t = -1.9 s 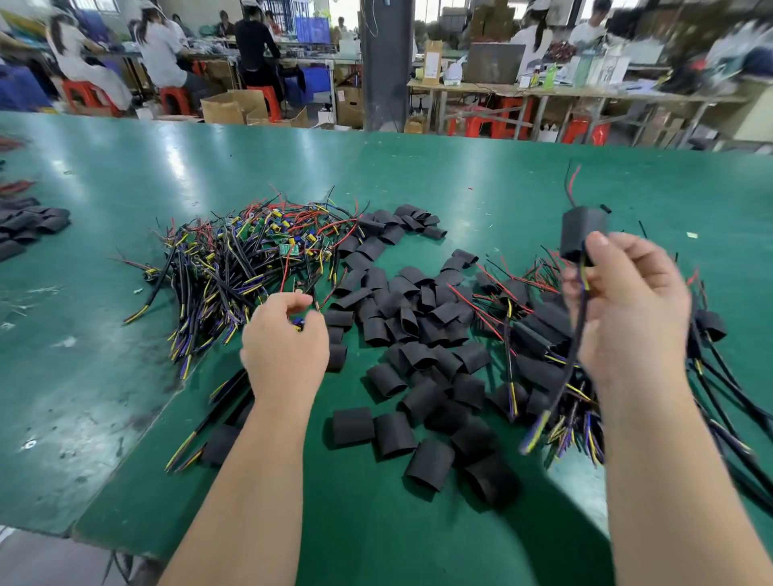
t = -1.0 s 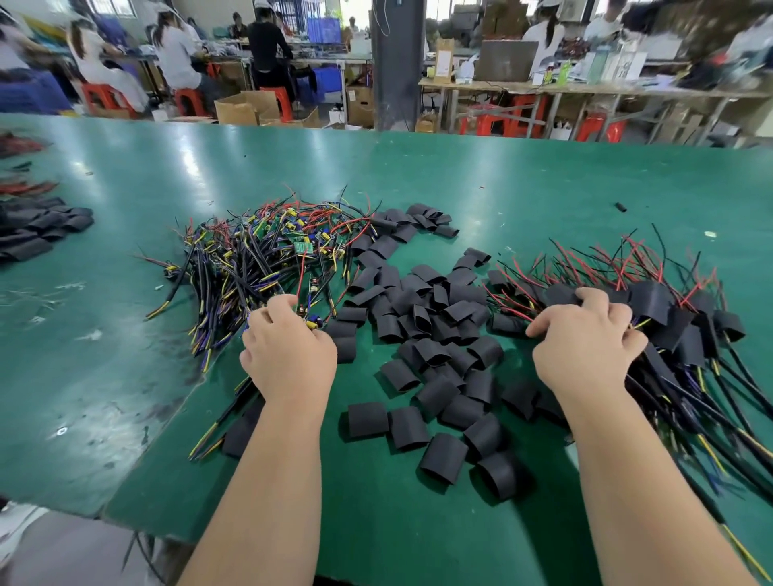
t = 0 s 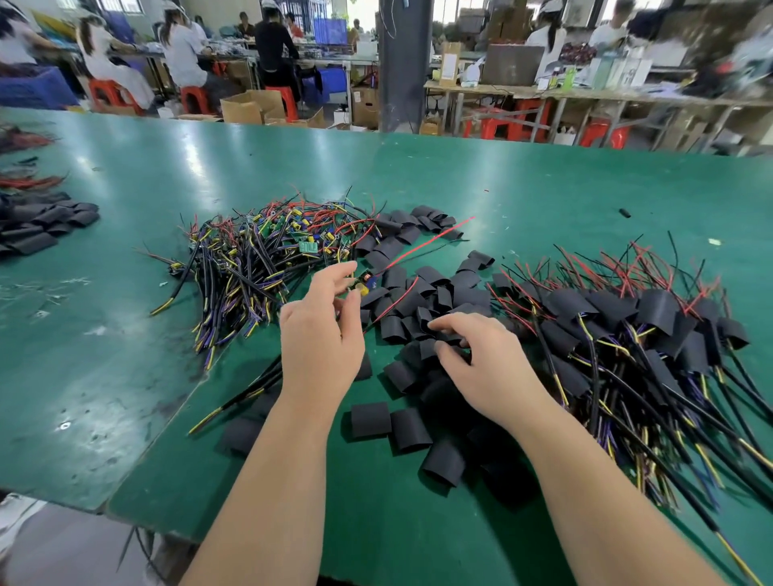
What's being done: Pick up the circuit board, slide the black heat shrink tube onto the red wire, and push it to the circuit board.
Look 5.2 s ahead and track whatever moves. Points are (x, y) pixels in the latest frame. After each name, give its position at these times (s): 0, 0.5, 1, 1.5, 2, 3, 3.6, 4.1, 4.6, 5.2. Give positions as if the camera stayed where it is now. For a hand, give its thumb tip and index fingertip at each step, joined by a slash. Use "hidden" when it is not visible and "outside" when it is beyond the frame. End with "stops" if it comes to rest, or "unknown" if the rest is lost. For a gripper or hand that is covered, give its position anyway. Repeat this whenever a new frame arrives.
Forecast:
small circuit board with wires: (364, 284) (420, 329) (430, 320) (384, 289) (379, 289) (376, 281) (389, 287) stops
black heat shrink tube: hidden hidden hidden hidden (422, 273) (547, 276) (555, 273) (577, 270) (574, 283) (571, 286)
left hand: (354, 293)/(353, 265) (403, 324)/(403, 301) (411, 333)/(410, 320) (363, 297)/(368, 304) (356, 296)/(362, 300) (351, 289)/(361, 293) (363, 294)/(374, 297) stops
right hand: (436, 343)/(425, 323) (434, 323)/(435, 321) (450, 312)/(455, 307) (432, 294)/(433, 279) (411, 287)/(430, 294) (548, 282)/(549, 263) (543, 276)/(565, 277) (574, 272)/(578, 246) (571, 289)/(557, 243) (578, 292)/(555, 244)

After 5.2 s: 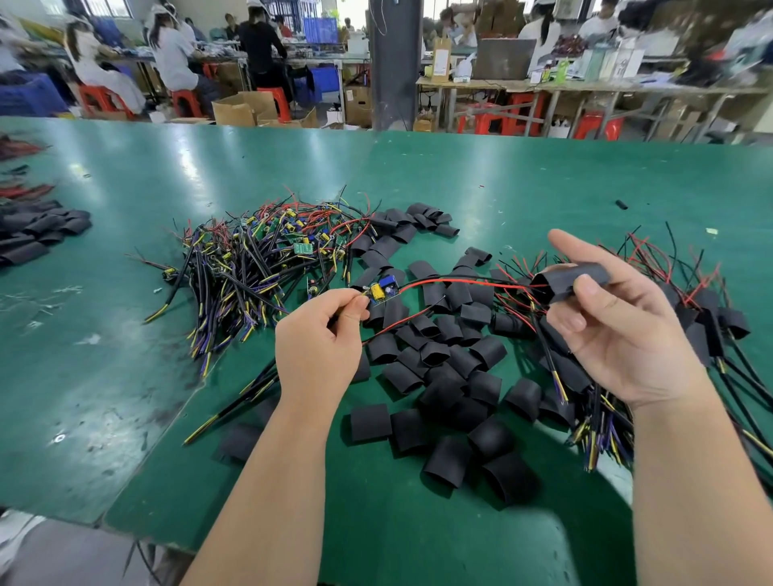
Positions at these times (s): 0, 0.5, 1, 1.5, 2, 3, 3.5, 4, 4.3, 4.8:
small circuit board with wires: (383, 289) (425, 304) (428, 311) (436, 314) (633, 246) (650, 295) stops
black heat shrink tube: (570, 280) (508, 277) (452, 305) (439, 312) (633, 243) (650, 292) stops
small circuit board with wires: hidden hidden hidden hidden (339, 334) (420, 329) (437, 322) (407, 301) (406, 298) (402, 298)
left hand: (355, 293)/(367, 296) (394, 308)/(405, 307) (401, 310)/(410, 312) (411, 319)/(415, 310) (344, 326)/(342, 313) (439, 351)/(408, 286) (407, 326)/(414, 334) (383, 307)/(389, 325) (382, 304)/(386, 316) (372, 301)/(376, 310)
right hand: (577, 286)/(553, 238) (500, 288)/(503, 250) (454, 314)/(450, 298) (430, 324)/(436, 275) (651, 249)/(652, 229) (436, 321)/(429, 317) (451, 310)/(447, 310) (428, 283)/(437, 279) (436, 300)/(431, 291) (442, 312)/(445, 300)

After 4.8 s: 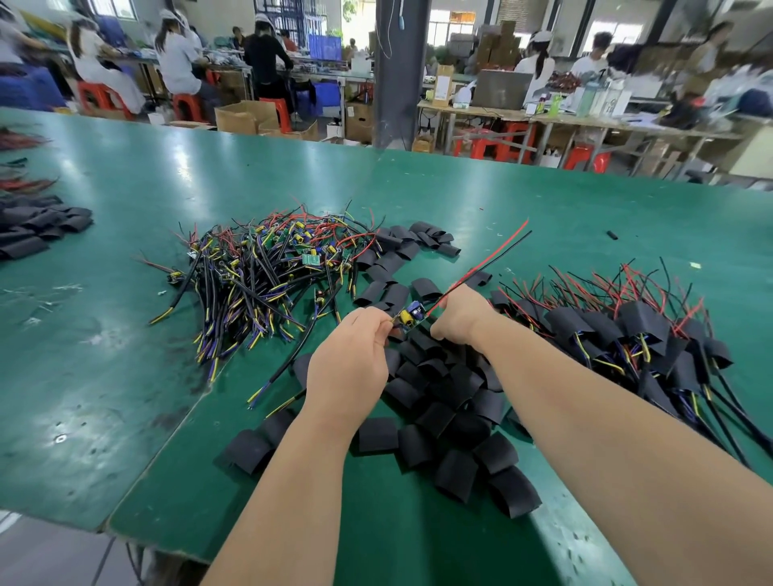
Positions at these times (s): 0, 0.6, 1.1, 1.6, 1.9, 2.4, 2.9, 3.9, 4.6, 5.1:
small circuit board with wires: (411, 315) (413, 320) (421, 333) (430, 342) (431, 339) (452, 344) (618, 260) (627, 314) stops
black heat shrink tube: hidden (503, 304) (567, 302) (536, 311) (468, 333) (455, 343) (618, 257) (627, 312) stops
small circuit board with wires: hidden hidden hidden hidden hidden hidden hidden hidden (459, 315) (452, 331)
left hand: (381, 317)/(384, 325) (378, 320)/(387, 327) (387, 328)/(398, 339) (399, 335)/(409, 346) (405, 335)/(413, 342) (420, 342)/(415, 330) (356, 317)/(363, 315) (310, 346)/(312, 320) (380, 324)/(401, 305) (419, 340)/(428, 310)
right hand: (443, 330)/(448, 319) (484, 311)/(517, 315) (583, 299)/(566, 296) (535, 316)/(534, 294) (464, 341)/(465, 325) (443, 356)/(449, 316) (634, 256)/(639, 258) (456, 363)/(445, 353) (464, 334)/(461, 291) (448, 335)/(457, 320)

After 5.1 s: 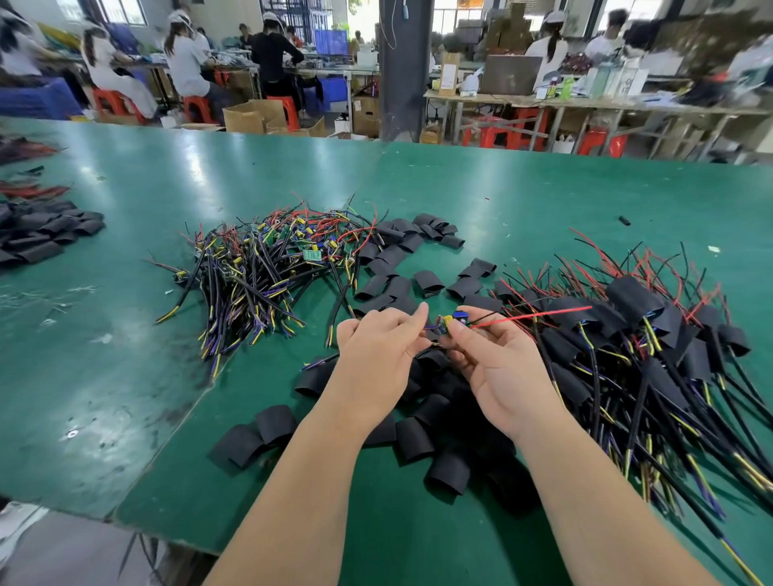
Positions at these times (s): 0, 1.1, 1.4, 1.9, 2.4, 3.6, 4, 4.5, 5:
small circuit board with wires: (451, 321) (425, 229) (411, 233) (360, 289) (362, 302) (373, 311) (374, 313) (369, 311) (366, 307)
black heat shrink tube: hidden hidden hidden (475, 298) hidden (566, 288) (560, 282) (544, 291) (545, 291)
pile of black heat shrink tubes: (435, 387) (443, 382) (445, 373) (460, 380) stops
left hand: (418, 332)/(427, 302) (380, 216)/(393, 217) (365, 219)/(379, 220) (324, 301)/(334, 298) (324, 306)/(336, 305) (336, 317)/(349, 318) (337, 319)/(353, 320) (335, 316)/(350, 321) (331, 313)/(346, 320)
right hand: (447, 326)/(456, 311) (305, 441)/(305, 427) (341, 393)/(333, 396) (479, 308)/(473, 290) (471, 315)/(475, 311) (602, 275)/(556, 257) (583, 274)/(558, 252) (568, 277)/(527, 259) (572, 274)/(524, 254)

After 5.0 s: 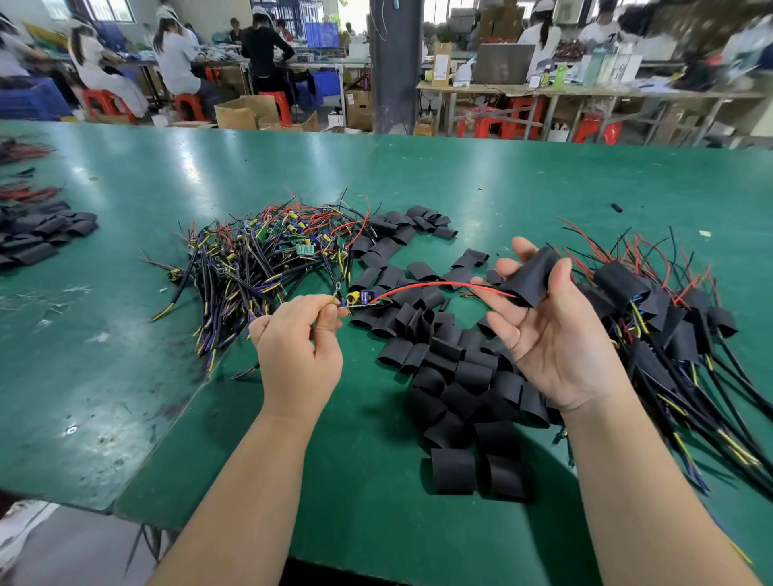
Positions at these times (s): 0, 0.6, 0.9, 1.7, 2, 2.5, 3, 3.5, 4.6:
small circuit board with wires: (358, 298) (412, 306) (418, 310) (448, 307) (444, 313) (442, 320) (436, 319) (441, 335) (446, 321)
black heat shrink tube: (531, 277) (476, 290) (462, 299) (490, 290) (484, 295) (478, 298) (471, 300) (471, 306) (449, 317)
left hand: (322, 305)/(338, 311) (376, 310)/(383, 312) (390, 318)/(396, 310) (437, 322)/(440, 318) (434, 328)/(438, 326) (426, 331)/(432, 333) (426, 333)/(432, 334) (434, 351)/(435, 356) (426, 337)/(424, 340)
right hand: (557, 259)/(510, 241) (483, 287)/(472, 272) (470, 290)/(460, 287) (497, 281)/(485, 273) (493, 282)/(473, 282) (487, 289)/(466, 270) (479, 299)/(462, 281) (476, 299)/(452, 289) (438, 331)/(431, 310)

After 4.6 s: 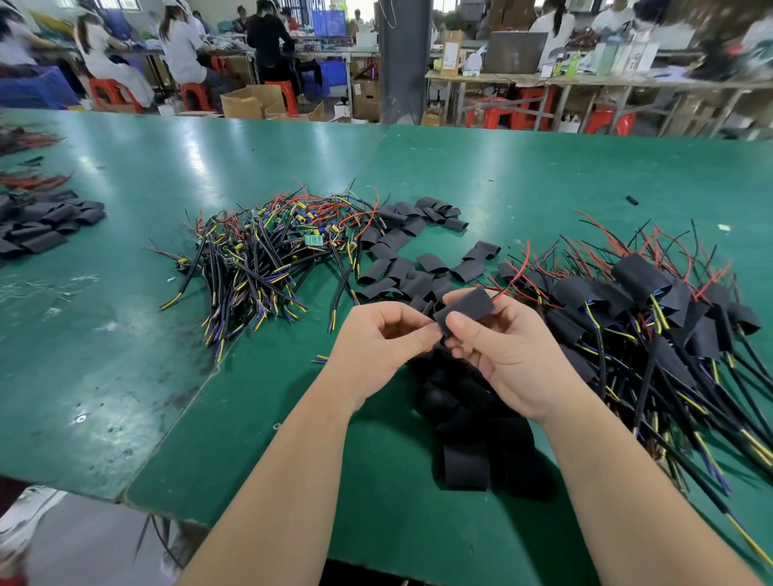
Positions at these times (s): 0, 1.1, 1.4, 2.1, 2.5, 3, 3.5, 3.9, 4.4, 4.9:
small circuit board with wires: (460, 314) (649, 205) hidden hidden hidden hidden hidden hidden hidden hidden
black heat shrink tube: (464, 311) (649, 202) hidden hidden hidden hidden hidden hidden hidden hidden
small circuit board with wires: hidden hidden hidden hidden hidden hidden hidden (370, 233) (511, 286) (466, 308)
pile of black heat shrink tubes: (459, 381) (459, 381) (459, 381) (459, 340) (435, 327) (411, 328) stops
black heat shrink tube: (466, 466) (466, 466) (466, 466) (520, 485) (518, 476) (518, 476) hidden hidden hidden hidden
left hand: (438, 330)/(437, 334) (365, 295)/(390, 305) (365, 302)/(388, 312) (602, 407)/(563, 353) (562, 382)/(540, 350) (387, 286)/(377, 265) (338, 301)/(322, 295) (320, 266)/(318, 271) (369, 288)/(377, 295) (433, 308)/(450, 299)
right hand: (452, 325)/(444, 303) (638, 213)/(649, 202) (537, 306)/(544, 282) (596, 325)/(576, 291) (604, 324)/(584, 290) (542, 303)/(546, 292) (449, 393)/(434, 368) (481, 329)/(473, 324) (508, 294)/(500, 252) (468, 318)/(465, 300)

